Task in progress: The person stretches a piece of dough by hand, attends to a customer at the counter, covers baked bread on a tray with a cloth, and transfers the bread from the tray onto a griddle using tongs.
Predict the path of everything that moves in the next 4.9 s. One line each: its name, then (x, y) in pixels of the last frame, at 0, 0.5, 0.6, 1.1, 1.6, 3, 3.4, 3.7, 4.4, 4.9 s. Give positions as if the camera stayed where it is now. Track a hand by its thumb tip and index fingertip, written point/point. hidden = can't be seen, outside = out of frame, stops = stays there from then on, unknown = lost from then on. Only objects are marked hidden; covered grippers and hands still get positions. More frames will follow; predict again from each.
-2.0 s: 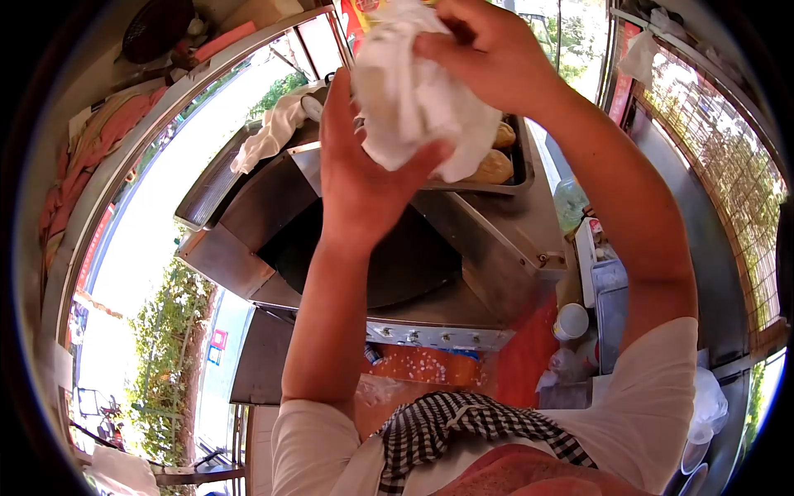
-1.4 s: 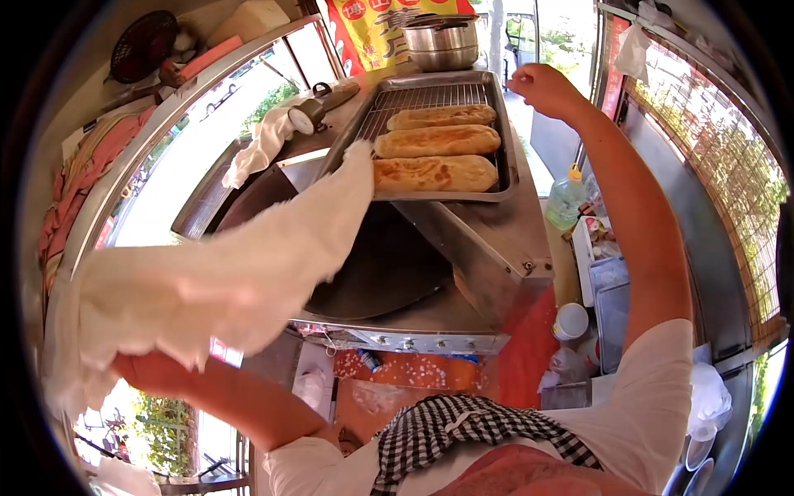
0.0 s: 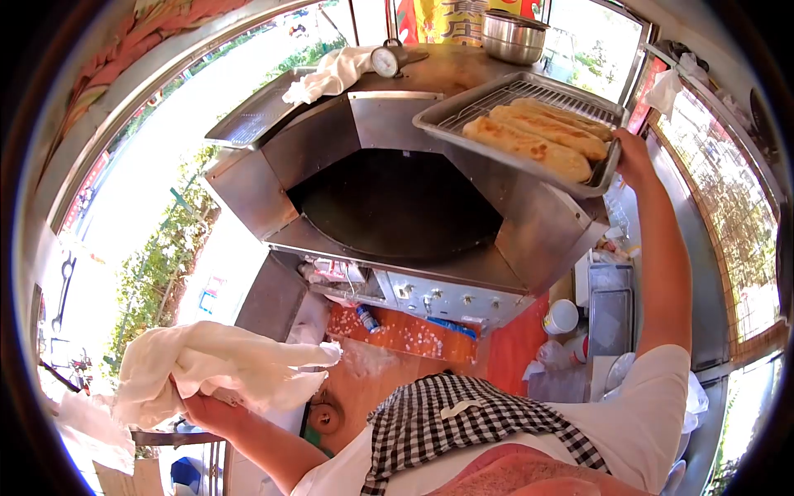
white cloth: (217, 370) (194, 384) (187, 396) (203, 470) (222, 489) outside (202, 461) (202, 442) (204, 453) (212, 440)
metal tray with wire rack: (527, 130) (519, 174) (486, 192) (265, 330) (201, 362) (191, 360) (179, 375) stops
long golden flatbread: (526, 149) (515, 200) (488, 223) (273, 372) (206, 397) (192, 394) (179, 405) stops
long golden flatbread: (550, 131) (541, 171) (513, 188) (238, 348) (188, 376) (193, 376) (186, 383) stops
long golden flatbread: (564, 118) (577, 140) (554, 144) (274, 267) (197, 335) (196, 357) (184, 370) stops
left hand: (171, 376)/(166, 361) (173, 384)/(162, 374) (172, 394)/(164, 387) (197, 467)/(189, 464) (219, 488)/(214, 487) (216, 494)/outside (208, 462)/(204, 459) (203, 447)/(199, 443) (201, 478)/(204, 474) (219, 491)/(230, 470)
right hand: (614, 130)/(607, 133) (659, 176)/(650, 170) (649, 185)/(638, 177) (351, 273)/(357, 259) (222, 322)/(222, 324) (212, 364)/(216, 365) (215, 446)/(214, 437) (221, 438)/(214, 438) (189, 408)/(187, 411) (186, 406)/(194, 409)

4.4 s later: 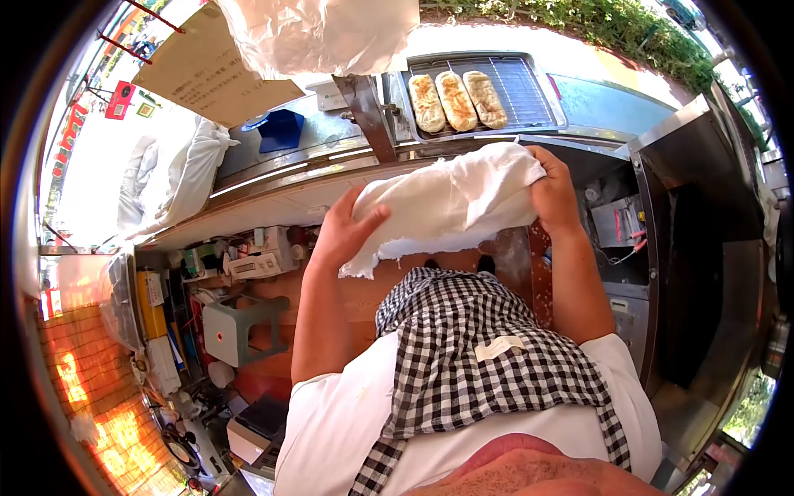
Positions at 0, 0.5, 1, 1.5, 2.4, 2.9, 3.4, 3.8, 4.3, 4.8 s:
white cloth: (447, 201) (438, 182) (437, 235) (428, 212) (447, 207) (480, 200) (513, 62) (528, 81) (545, 57) (516, 137)
left hand: (387, 206)/(375, 193) (329, 203)/(367, 198) (370, 223)/(386, 215) (296, 217)/(315, 207) (311, 203)/(321, 200) (346, 174)/(346, 187) (384, 87)/(381, 88) (415, 34)/(416, 38) (447, 93)/(433, 108) (448, 178)/(442, 181)
right hand: (522, 163)/(510, 157) (512, 151)/(497, 155) (512, 189)/(491, 193) (553, 191)/(542, 189) (557, 184)/(557, 183) (587, 147)/(590, 141) (636, 4)/outside outside (615, 20)/(610, 13) (594, 115)/(590, 117)

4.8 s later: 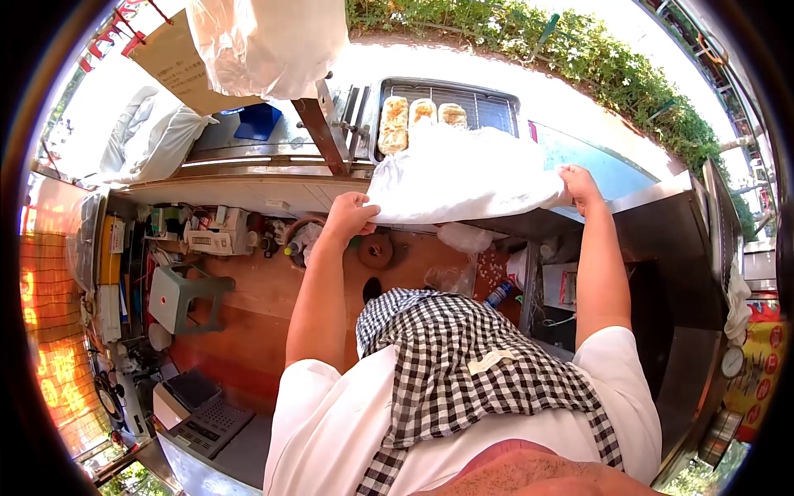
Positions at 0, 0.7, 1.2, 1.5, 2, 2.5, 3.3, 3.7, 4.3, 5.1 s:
white cloth: (462, 177) (471, 178) (458, 194) (476, 212) (435, 222) (420, 226) (360, 232) (351, 240) (354, 262) (376, 272)
left hand: (377, 205)/(372, 207) (363, 177)/(369, 173) (307, 194)/(303, 176) (457, 234)/(449, 195) (417, 229)/(423, 215) (356, 216)/(358, 199) (185, 254)/(186, 245) (178, 261)/(179, 253) (201, 277)/(204, 273) (265, 318)/(253, 302)
right hand: (558, 170)/(553, 172) (567, 189)/(562, 180) (578, 187)/(577, 166) (507, 213)/(496, 184) (466, 233)/(462, 213) (473, 218)/(473, 215) (561, 183)/(551, 186) (522, 192)/(521, 208) (498, 225)/(504, 223) (520, 239)/(516, 233)

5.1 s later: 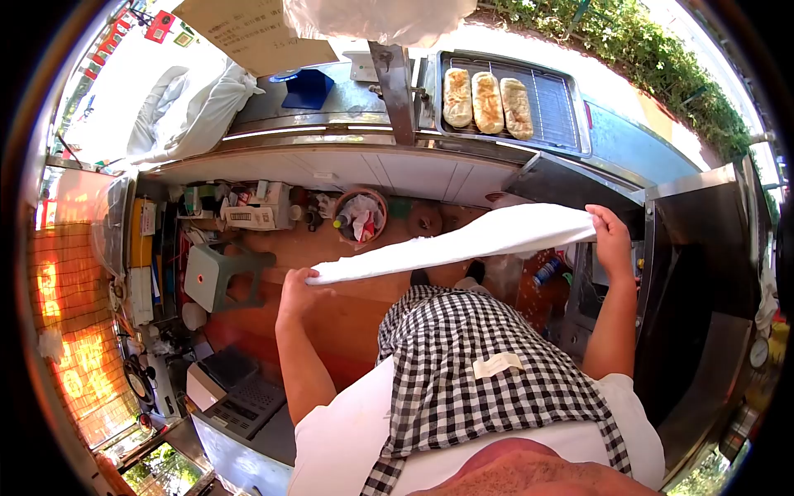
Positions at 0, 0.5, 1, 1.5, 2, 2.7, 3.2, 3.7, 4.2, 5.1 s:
white cloth: (459, 243) (409, 264) (381, 257) (453, 216) (492, 215) (541, 127) (549, 59) (497, 87) (510, 84) (510, 84)
left hand: (328, 293)/(315, 277) (266, 270)/(263, 265) (239, 271)/(239, 268) (339, 225)/(339, 227) (408, 167)/(405, 168) (454, 55)/(457, 60) (457, 11)/(449, 3) (437, 83)/(424, 77) (437, 199)/(430, 185) (453, 287)/(445, 289)
right hand: (597, 216)/(592, 210) (553, 246)/(563, 252) (536, 248)/(545, 242) (560, 231)/(562, 234) (622, 193)/(624, 196) (669, 70)/(662, 71) (648, 34)/(644, 36) (582, 109)/(582, 112) (601, 166)/(605, 166) (554, 389)/(555, 387)

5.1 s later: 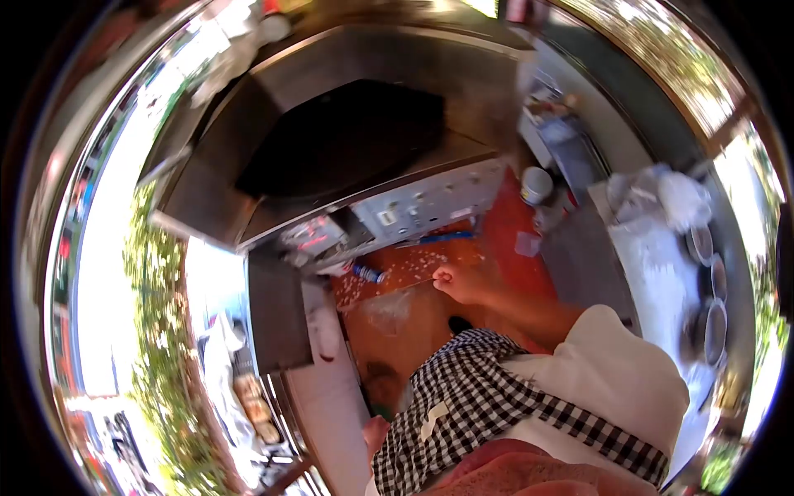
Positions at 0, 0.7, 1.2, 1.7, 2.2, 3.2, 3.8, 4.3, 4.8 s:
long golden flatbread: (247, 387) (247, 387) (247, 387) (247, 387) (247, 387) (247, 387) (241, 392) (227, 355) (261, 174)
metal tongs: hidden (634, 200) (628, 209) (474, 187) (254, 307) (221, 368) (221, 379) (233, 351) (298, 191)
left hand: (382, 413)/(387, 418) (384, 395)/(384, 395) (388, 392)/(386, 394) (357, 385)/(360, 388) (367, 445)/(372, 446) (414, 460)/(420, 457) (412, 460)/(418, 457) (377, 462)/(382, 462) (348, 449)/(350, 448)
right hand: (436, 283)/(437, 276) (613, 213)/(631, 221) (604, 228)/(604, 235) (452, 276)/(460, 259) (318, 357)/(319, 339) (224, 354)/(234, 344) (224, 363)/(233, 359) (252, 340)/(267, 344) (320, 208)/(335, 218)

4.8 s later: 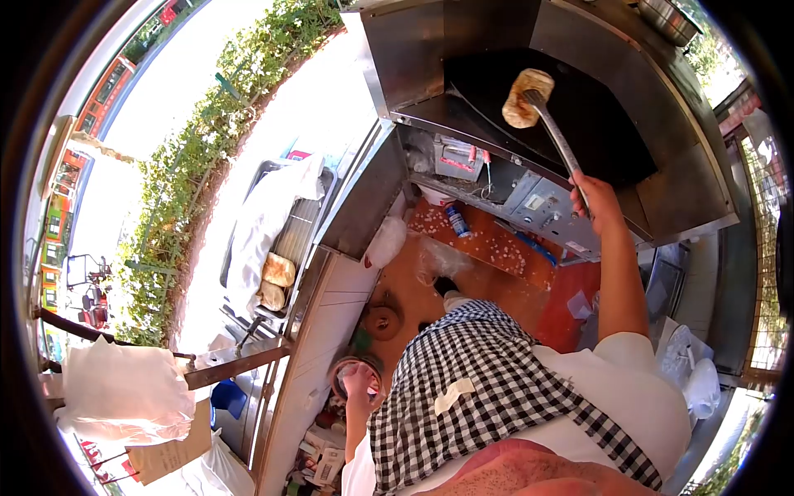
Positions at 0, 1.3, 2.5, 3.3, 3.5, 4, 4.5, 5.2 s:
long golden flatbread: (278, 269) (278, 269) (297, 255) (525, 111) (535, 110) (542, 123) stops
long golden flatbread: (527, 98) (569, 129) stops
metal tongs: (558, 143) (317, 222) (336, 234) (566, 155) (569, 152) (582, 173) (495, 144) (292, 287)
left hand: (362, 364)/(365, 364) (386, 396)/(390, 397) (400, 394)/(405, 394) (363, 356)/(366, 361) (375, 360)/(377, 365) (365, 363)/(376, 366) (373, 363)/(376, 364) (419, 412)/(423, 412)
right hand: (576, 172)/(571, 184) (357, 217)/(373, 222) (371, 214)/(382, 222) (594, 189)/(588, 201) (594, 180)/(589, 193) (603, 204)/(593, 217) (522, 208)/(522, 225) (324, 278)/(339, 282)

